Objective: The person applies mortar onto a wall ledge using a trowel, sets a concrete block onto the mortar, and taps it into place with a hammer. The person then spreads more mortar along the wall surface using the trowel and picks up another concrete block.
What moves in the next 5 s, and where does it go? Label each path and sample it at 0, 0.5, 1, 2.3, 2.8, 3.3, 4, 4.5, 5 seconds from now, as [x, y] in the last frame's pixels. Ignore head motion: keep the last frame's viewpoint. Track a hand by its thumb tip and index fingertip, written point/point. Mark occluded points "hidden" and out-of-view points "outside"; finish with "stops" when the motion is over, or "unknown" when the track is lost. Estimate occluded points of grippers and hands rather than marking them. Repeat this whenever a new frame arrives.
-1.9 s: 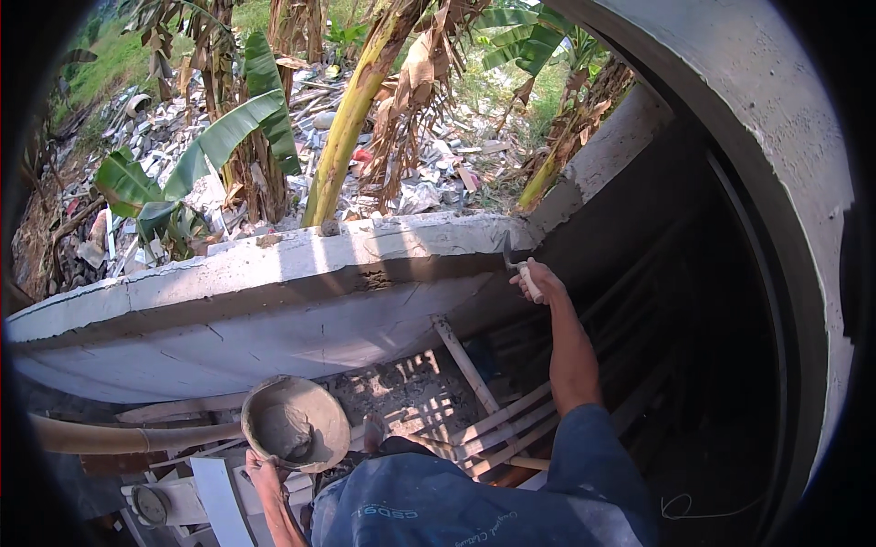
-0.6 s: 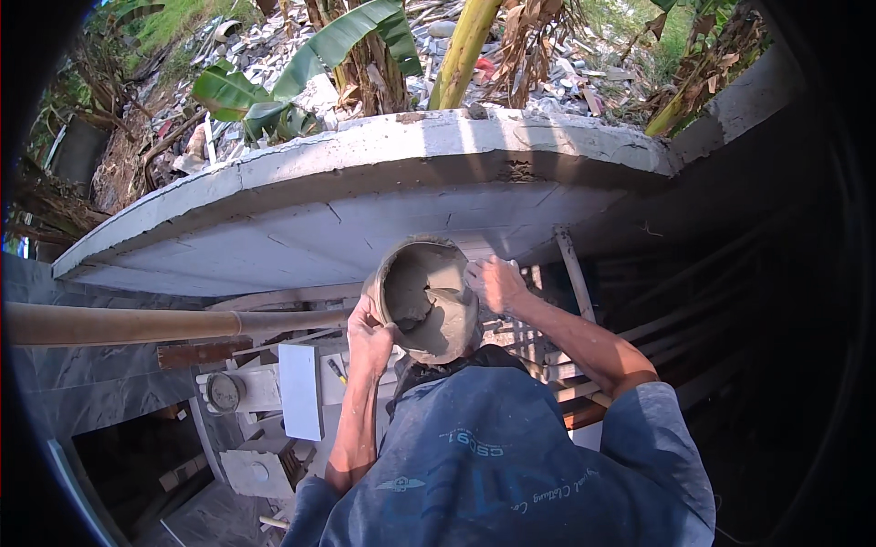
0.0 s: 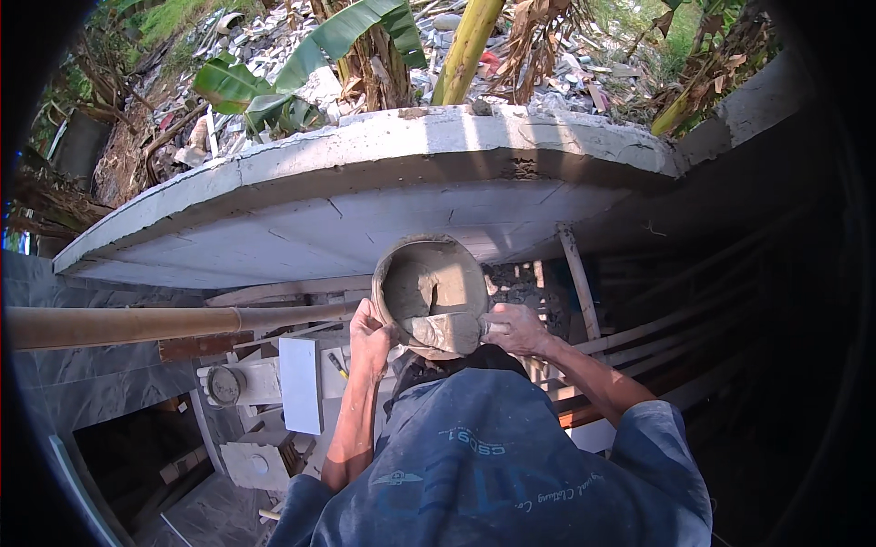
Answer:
steel trowel with pale handle: [454, 331] [602, 219] [664, 186] [602, 218] [479, 275] [435, 319] [515, 232] [628, 180] [652, 196]
round mortar bucket: [430, 294] [435, 291] [412, 328] [409, 320] [428, 308] [424, 299] [418, 281] [418, 300] [411, 303]
left hand: [396, 327]/[384, 317] [395, 327]/[386, 318] [384, 366]/[372, 358] [384, 354]/[372, 349] [394, 337]/[380, 332] [393, 333]/[382, 324] [380, 325]/[370, 317] [379, 339]/[370, 332] [375, 340]/[366, 332]
right hand: [487, 341]/[485, 323] [588, 258]/[600, 251] [673, 190]/[655, 205] [620, 225]/[604, 254] [495, 286]/[496, 275] [460, 324]/[458, 313] [530, 265]/[538, 248] [636, 189]/[615, 203] [665, 199]/[645, 216]

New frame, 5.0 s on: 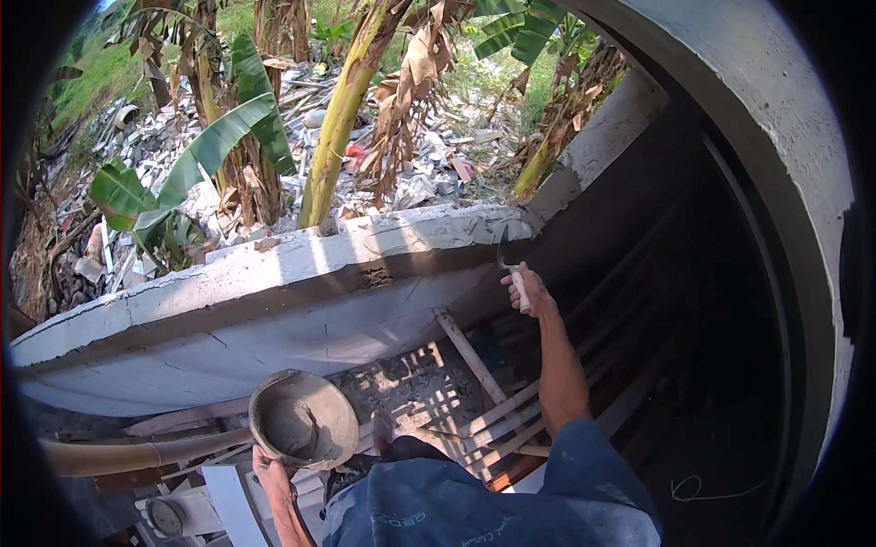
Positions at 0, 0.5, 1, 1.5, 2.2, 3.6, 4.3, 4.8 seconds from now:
steel trowel with pale handle: [508, 261] [456, 265] [468, 262] [458, 251] [459, 241] [529, 236] [498, 300] [387, 400]
round mortar bucket: [304, 420] [309, 424] [308, 430] [303, 436] [303, 430] [316, 432] [313, 424] [322, 411]
left hand: [283, 459]/[272, 453] [287, 459]/[277, 455] [289, 466]/[275, 462] [287, 472]/[275, 469] [285, 465]/[273, 463] [297, 467]/[285, 462] [297, 458]/[285, 452] [299, 443]/[291, 435]
right hand: [522, 260]/[506, 282] [473, 263]/[462, 293] [485, 250]/[487, 277] [477, 236]/[480, 265] [471, 239]/[487, 241] [540, 234]/[547, 254] [514, 309]/[503, 330] [415, 399]/[412, 383]

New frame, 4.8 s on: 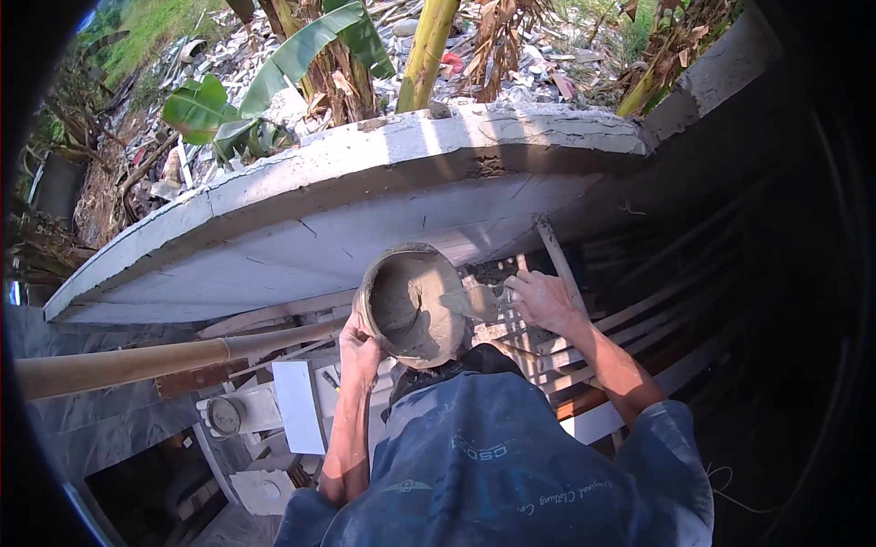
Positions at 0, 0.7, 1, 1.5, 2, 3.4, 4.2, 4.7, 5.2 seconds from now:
steel trowel with pale handle: [485, 299] [434, 343] [472, 330] [581, 223] [662, 148] [539, 242] [440, 337] [535, 234] [654, 153]
round mortar bucket: [415, 304] [421, 312] [432, 283] [453, 282] [408, 311] [409, 310] [408, 300] [404, 300] [388, 325]
left hand: [384, 338]/[377, 327] [383, 345]/[371, 333] [396, 330]/[384, 320] [408, 326]/[400, 312] [378, 353]/[366, 344] [387, 350]/[373, 344] [385, 351]/[371, 342] [377, 350]/[364, 341] [364, 372]/[354, 360]
right hand: [514, 302]/[514, 285] [467, 347]/[464, 330] [503, 340]/[506, 325] [589, 248]/[595, 239] [649, 171]/[653, 182] [567, 255]/[572, 241] [474, 339]/[474, 326] [558, 257]/[562, 245] [647, 175]/[651, 184]

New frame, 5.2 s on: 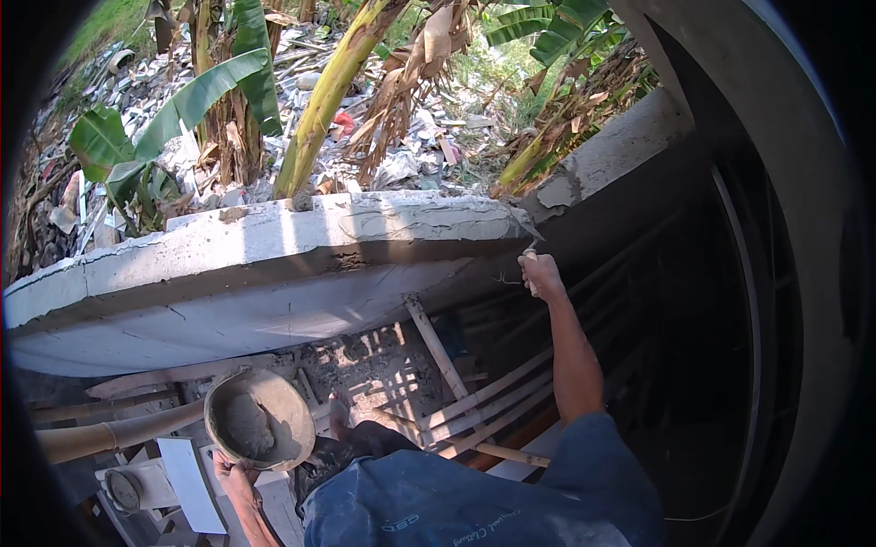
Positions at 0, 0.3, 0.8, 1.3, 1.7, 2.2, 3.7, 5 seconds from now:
steel trowel with pale handle: [528, 235] [538, 220] [559, 210] [582, 203] [605, 205] [501, 323] [196, 487] [196, 487]
round mortar bucket: [260, 418] [258, 420] [266, 421] [262, 429] [269, 426] [279, 420] [229, 455] [240, 476]
left hand: [244, 465]/[232, 454] [243, 466]/[232, 456] [248, 465]/[236, 460] [247, 470]/[235, 466] [252, 467]/[241, 464] [281, 453]/[270, 455] [250, 469]/[240, 468] [243, 464]/[244, 466]
right hand: [520, 258]/[523, 267] [537, 232]/[539, 237] [568, 221]/[568, 226] [594, 204]/[596, 217] [620, 205]/[618, 222] [558, 315]/[538, 334] [203, 426]/[202, 421] [194, 478]/[185, 455]

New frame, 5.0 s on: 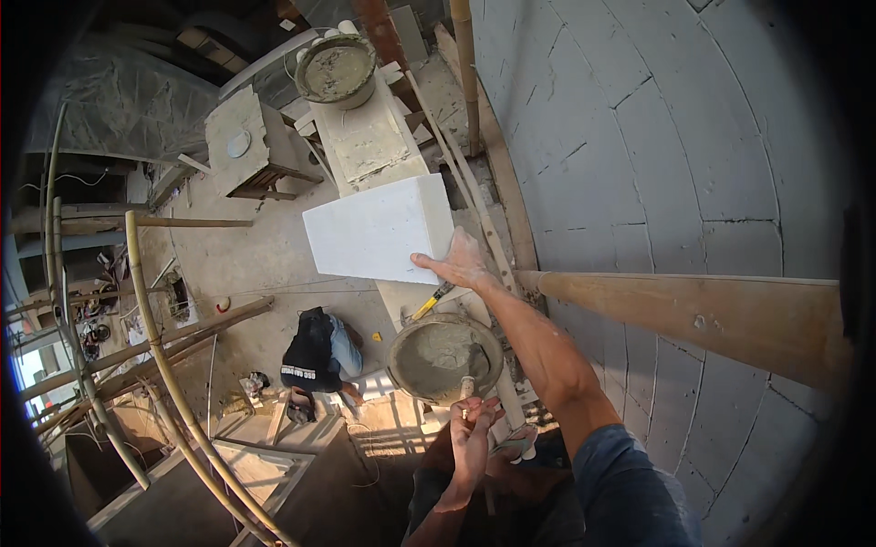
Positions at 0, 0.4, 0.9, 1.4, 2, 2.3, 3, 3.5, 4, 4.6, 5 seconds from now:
white concrete block: [382, 230] [366, 246] [386, 303] [396, 402] outside outside [566, 536] outside outside outside outside
left hand: [489, 412]/[479, 403] [442, 400]/[460, 395] [336, 311]/[372, 296] [407, 432]/[372, 408] outside outside outside unknown
right hand: [419, 258]/[456, 231] [387, 284]/[441, 247] [430, 315]/[445, 325] [514, 500]/[489, 488] outside outside outside outside/[654, 542] outside [554, 545]/[540, 528] outside

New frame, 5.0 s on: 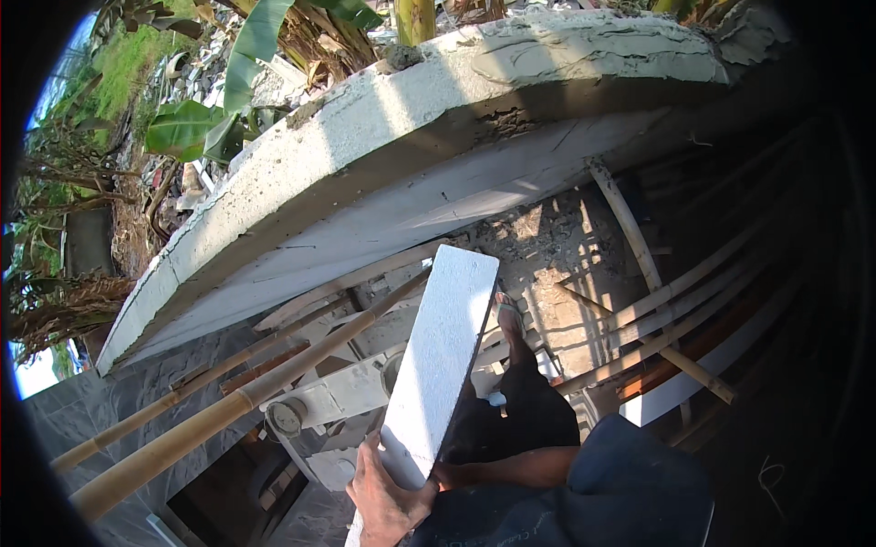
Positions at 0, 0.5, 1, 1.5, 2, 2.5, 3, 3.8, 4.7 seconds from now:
white concrete block: [437, 369] [432, 401] [442, 433] [424, 492] [596, 253] outside outside outside outside
left hand: [432, 476]/[377, 435] [396, 482]/[361, 442] [385, 490]/[348, 451] [317, 538]/[246, 501] [364, 370]/[316, 319] [422, 112]/[384, 53] [488, 104]/[440, 44] [498, 110]/[449, 54] [486, 108]/[447, 48]
right hand: [426, 454]/[412, 459] [435, 486]/[424, 421] [384, 471]/[367, 445] [450, 504]/[398, 468] [691, 397]/[721, 154] unknown

